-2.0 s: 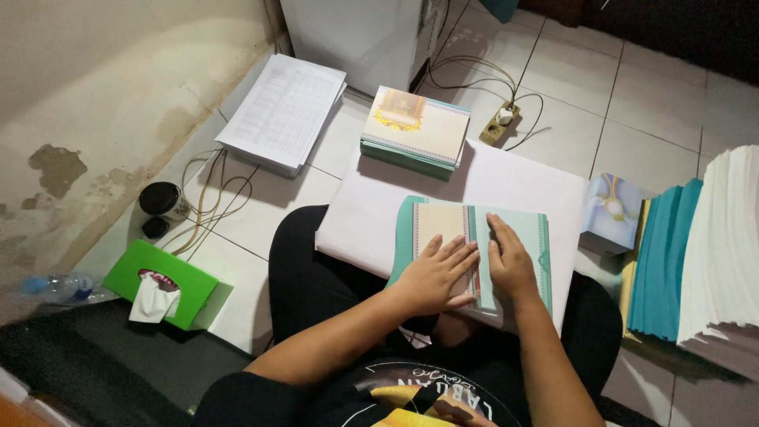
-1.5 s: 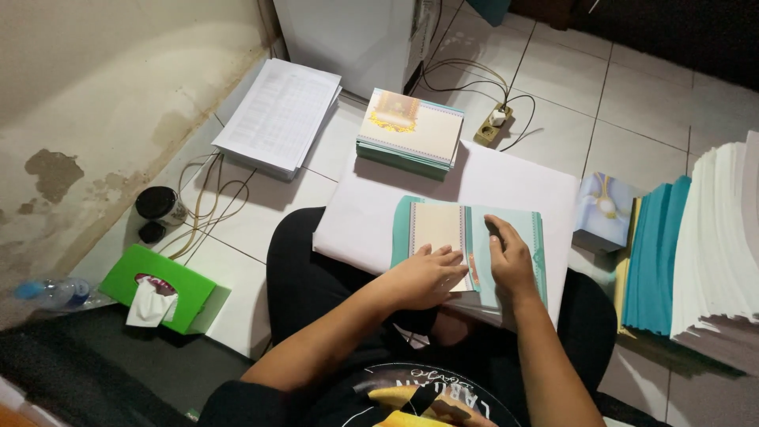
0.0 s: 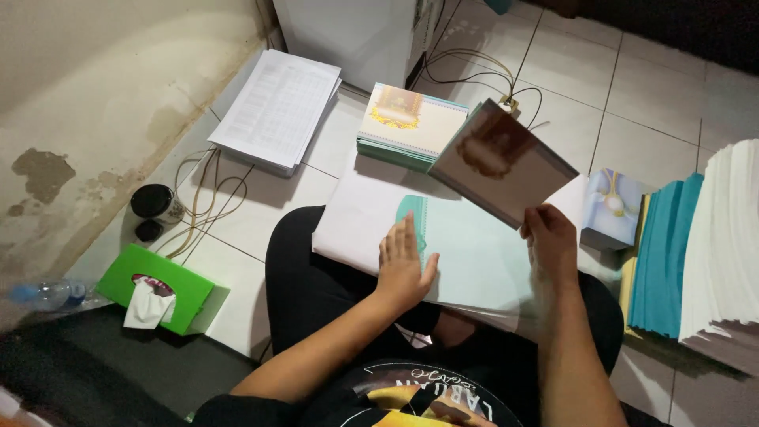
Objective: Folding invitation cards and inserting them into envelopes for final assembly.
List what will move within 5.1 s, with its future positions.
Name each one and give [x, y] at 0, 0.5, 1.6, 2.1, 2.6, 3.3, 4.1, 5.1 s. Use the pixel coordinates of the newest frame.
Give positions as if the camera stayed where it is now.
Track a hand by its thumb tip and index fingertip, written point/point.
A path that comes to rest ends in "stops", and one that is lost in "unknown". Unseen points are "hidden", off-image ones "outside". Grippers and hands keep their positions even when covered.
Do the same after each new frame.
cream and teal invitation card: [503, 164] [426, 118] [415, 124] stops
stack of unfolded teal cards: [472, 255] [472, 255] [472, 254] [479, 252] [495, 251] [470, 247] stops
left hand: [434, 256]/[411, 214] [439, 259]/[435, 229] [417, 221]/[400, 206] [417, 222]/[419, 198] [413, 222]/[409, 199] [420, 230]/[417, 221] [406, 221]/[410, 228] [396, 223]/[386, 226]
right hand: [528, 212]/[525, 213] [466, 143]/[473, 137] [528, 271]/[557, 254] [540, 262]/[563, 249] [563, 270]/[565, 271] [539, 250]/[529, 249] [549, 262]/[541, 260] [527, 263]/[529, 259]

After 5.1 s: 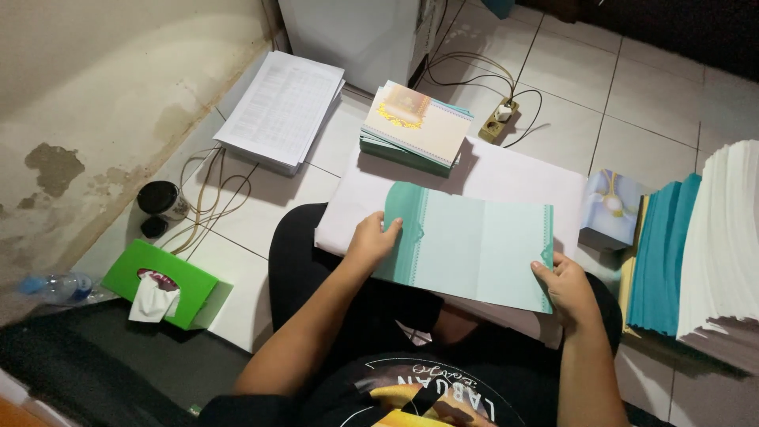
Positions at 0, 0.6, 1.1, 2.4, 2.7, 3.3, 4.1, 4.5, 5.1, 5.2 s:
cream and teal invitation card: hidden [469, 249] [468, 248] [456, 241] [447, 247] stops
left hand: [398, 221]/[388, 225] [485, 269]/[487, 235] [480, 263]/[484, 233] [449, 212]/[470, 204] [454, 226]/[448, 188] [469, 247]/[469, 218] [475, 227]/[484, 207] [476, 231]/[485, 208] [469, 227]/[476, 201] [467, 228]/[476, 202]
right hand: [527, 261]/[529, 257] [524, 260]/[525, 256] [525, 264]/[554, 244] [477, 269]/[474, 238] [480, 272]/[474, 239] [482, 243]/[476, 210] [481, 255]/[483, 227] [475, 281]/[476, 249] [476, 283]/[476, 252] [476, 289]/[477, 256]

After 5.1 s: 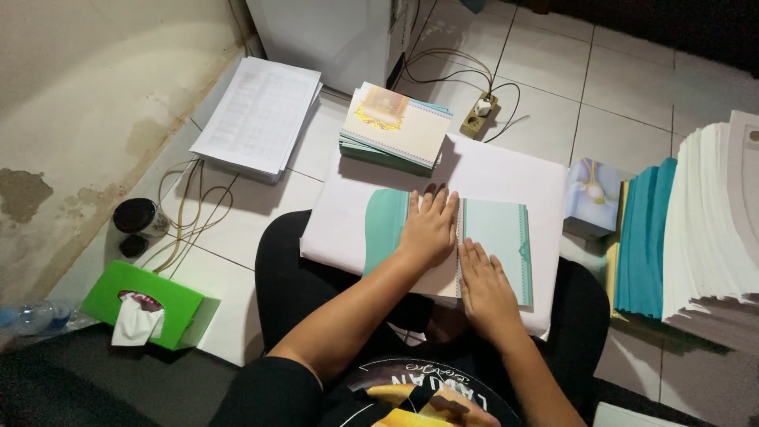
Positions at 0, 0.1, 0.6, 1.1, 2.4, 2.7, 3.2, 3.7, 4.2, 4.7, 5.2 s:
left hand: [451, 222]/[456, 196] [449, 223]/[456, 197] [439, 288]/[467, 245] [431, 198]/[426, 198] [445, 236]/[447, 206] [443, 236]/[446, 205] [443, 236]/[445, 205] [432, 234]/[436, 203] [443, 242]/[470, 226] [444, 243]/[465, 240] [444, 240]/[464, 211]
right hand: [461, 278]/[459, 246] [461, 283]/[460, 251] [501, 244]/[494, 227] [514, 241]/[491, 230] [470, 278]/[456, 240] [464, 242]/[452, 208] [462, 244]/[450, 212] [469, 291]/[459, 255] [472, 264]/[478, 236] [478, 265]/[472, 242] [464, 269]/[456, 259]

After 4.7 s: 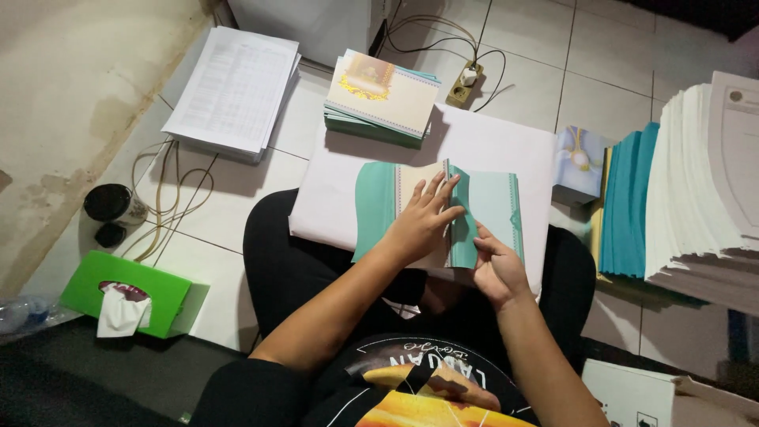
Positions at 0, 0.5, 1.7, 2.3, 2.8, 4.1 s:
cream and teal invitation card: [434, 216] [428, 216] [424, 213] [429, 224] [420, 88] [383, 95]
left hand: [439, 217]/[460, 212] [439, 213]/[459, 183] [438, 217]/[447, 189] [435, 281]/[460, 243] [383, 50]/[371, 39] [457, 238]/[460, 204]
right hand: [474, 237]/[467, 214] [460, 241]/[451, 233] [456, 193]/[445, 164] [485, 223]/[478, 193] [470, 106]/[481, 90] [504, 234]/[520, 210]

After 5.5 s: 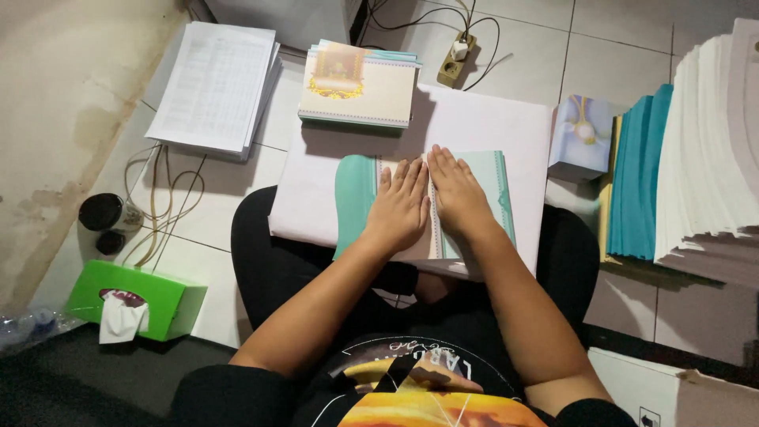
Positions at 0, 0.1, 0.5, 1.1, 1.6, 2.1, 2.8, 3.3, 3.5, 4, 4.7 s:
cream and teal invitation card: [409, 210] [408, 209] [410, 207] [410, 207] [392, 207] [394, 208] [405, 206] [395, 208] [393, 208] [398, 208] [395, 199]
left hand: [427, 199]/[426, 168] [426, 197]/[424, 167] [424, 225]/[446, 190] [393, 166]/[381, 173] [417, 205]/[417, 179] [401, 206]/[400, 170] [397, 207]/[418, 197] [407, 205]/[410, 176] [407, 201]/[405, 171] [407, 201]/[405, 171] [387, 234]/[399, 227]
right hand: [440, 190]/[430, 159] [440, 184]/[429, 154] [461, 223]/[461, 190] [508, 209]/[488, 184] [443, 248]/[420, 219] [435, 237]/[418, 205] [439, 225]/[436, 197] [419, 216]/[414, 184] [415, 211]/[416, 179] [421, 186]/[408, 158] [449, 209]/[453, 175]

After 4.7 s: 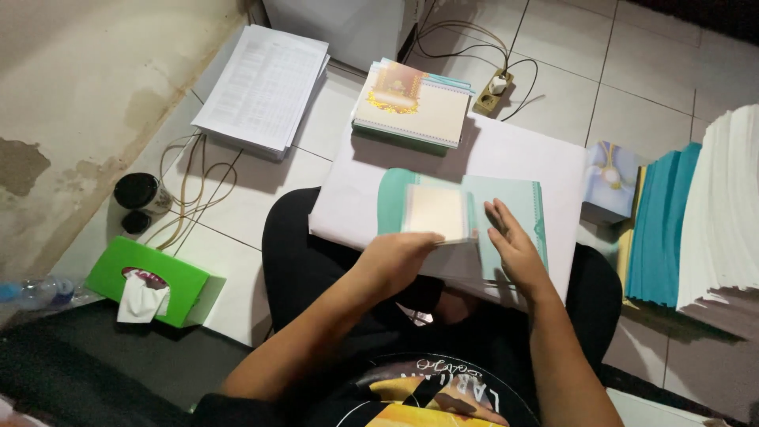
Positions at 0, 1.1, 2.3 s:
cream and teal invitation card: [438, 216] [414, 105] [414, 105]
left hand: [431, 247]/[442, 242] [466, 230]/[473, 202] [455, 219]/[462, 207]
right hand: [491, 231]/[496, 200] [535, 219]/[545, 209] [486, 275]/[524, 219]

